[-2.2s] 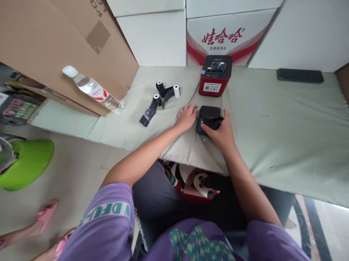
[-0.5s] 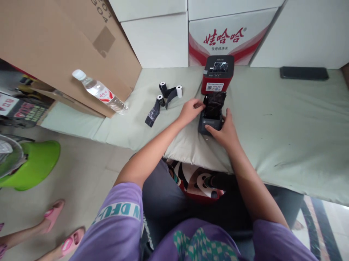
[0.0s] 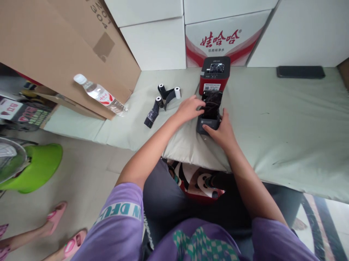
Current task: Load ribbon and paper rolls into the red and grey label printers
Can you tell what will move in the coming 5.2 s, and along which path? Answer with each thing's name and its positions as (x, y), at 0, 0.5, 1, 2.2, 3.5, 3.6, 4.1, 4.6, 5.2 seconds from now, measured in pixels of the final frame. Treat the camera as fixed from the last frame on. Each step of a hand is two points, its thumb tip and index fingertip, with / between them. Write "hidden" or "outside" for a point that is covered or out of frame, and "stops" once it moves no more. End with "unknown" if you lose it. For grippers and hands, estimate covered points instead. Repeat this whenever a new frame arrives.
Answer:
black roll with loose tail: hidden (211, 113) (210, 101) (148, 97) stops
black roll with printed tail: (159, 102) (159, 102) (159, 102) (159, 102) (209, 106) (210, 108) (211, 112) (211, 114) hidden
left hand: (202, 110)/(205, 111) (206, 114)/(211, 114) (206, 107)/(213, 100) (149, 98)/(151, 90) (206, 111)/(205, 104) (206, 113)/(207, 105) (203, 115)/(211, 111) (208, 108)/(212, 113) (202, 120)/(205, 121)

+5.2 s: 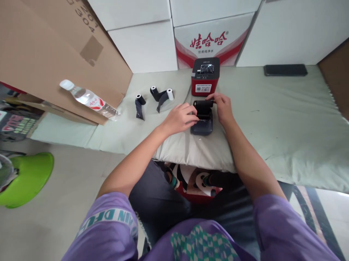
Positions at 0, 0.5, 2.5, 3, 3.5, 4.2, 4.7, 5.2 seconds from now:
small grey label printer: (202, 120) (201, 122) (241, 87) stops
red and black label printer: (206, 77) (206, 77) (206, 77) (206, 77) (204, 93) (206, 112) stops
left hand: (195, 121)/(198, 122) (188, 118)/(197, 111) (195, 123)/(195, 113) unknown
right hand: (212, 94)/(205, 102) (204, 111)/(200, 103) (233, 88)/(264, 76) (203, 89)/(213, 74) (204, 112)/(212, 91) (208, 126)/(217, 116) (224, 102)/(223, 111) (224, 104)/(221, 111)

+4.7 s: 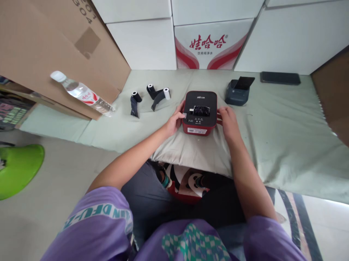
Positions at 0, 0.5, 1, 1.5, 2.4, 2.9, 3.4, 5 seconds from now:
thin black and silver ribbon roll: hidden (200, 103) (200, 103) (199, 102) (199, 106) (190, 97) (136, 79) (147, 91)
left hand: (184, 116)/(189, 99) (185, 115)/(188, 98) (184, 116)/(187, 110) (182, 117)/(186, 113) (194, 107)/(199, 109) (187, 101)/(190, 95) (140, 82)/(135, 78) unknown
right hand: (218, 104)/(217, 113) (219, 106)/(216, 113) (219, 107)/(217, 110) (201, 108)/(203, 112) (213, 111)/(207, 114) (232, 96)/(224, 103) (225, 100)/(221, 105) (221, 101)/(218, 106)

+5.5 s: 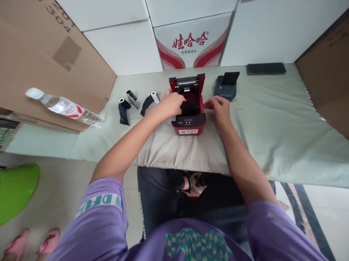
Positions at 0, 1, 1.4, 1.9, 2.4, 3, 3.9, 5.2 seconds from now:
red and black label printer: (189, 115) (189, 115) (189, 115) (188, 115) (188, 116) (188, 118) (188, 114) (184, 81)
left hand: (181, 110)/(186, 111) (184, 112)/(187, 114) (186, 110)/(189, 111) (186, 111)/(187, 113) (172, 98)/(176, 104) (172, 115)/(177, 119) (175, 107)/(173, 102) (165, 73)/(175, 75)
right hand: (208, 99)/(207, 105) (204, 96)/(205, 94) (202, 98)/(204, 95) (202, 97)/(203, 95) (204, 95)/(199, 83) (208, 92)/(200, 88) (197, 103)/(194, 93) (182, 96)/(190, 64)

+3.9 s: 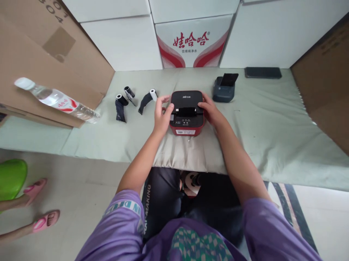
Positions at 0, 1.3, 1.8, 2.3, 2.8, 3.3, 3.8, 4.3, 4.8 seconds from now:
small grey label printer: (224, 89) (224, 89) (224, 89) (224, 89) (224, 87) (216, 95) (192, 111) (191, 116) (191, 118)
red and black label printer: (187, 113) (184, 79) stops
left hand: (174, 104)/(173, 100) (165, 71)/(176, 73) unknown
right hand: (197, 102)/(194, 92) (181, 94)/(191, 62) unknown

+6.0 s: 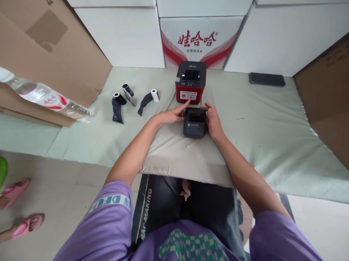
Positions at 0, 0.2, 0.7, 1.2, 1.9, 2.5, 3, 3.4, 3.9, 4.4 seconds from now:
black roll with loose tail: (119, 99) (119, 99) (119, 99) (119, 99) (119, 99) (119, 99) (119, 99) (119, 99) (115, 94) (111, 89)
black roll with printed tail: hidden hidden hidden hidden (194, 118) (200, 105) (142, 75) (140, 89) stops
left hand: (184, 122)/(193, 102) (185, 122)/(194, 101) (185, 121)/(193, 102) (186, 103)/(186, 111) (180, 95)/(183, 104) (178, 98)/(184, 101) (143, 76)/(139, 69) (142, 92)/(143, 84) (129, 83)/(125, 78) (118, 89)/(109, 82)
right hand: (209, 107)/(203, 103) (209, 107)/(203, 102) (211, 105)/(205, 102) (205, 111)/(203, 104) (193, 121)/(193, 117) (203, 114)/(200, 104) (203, 106)/(206, 98) (204, 107)/(205, 102) (210, 106)/(211, 101) (210, 106)/(210, 102)

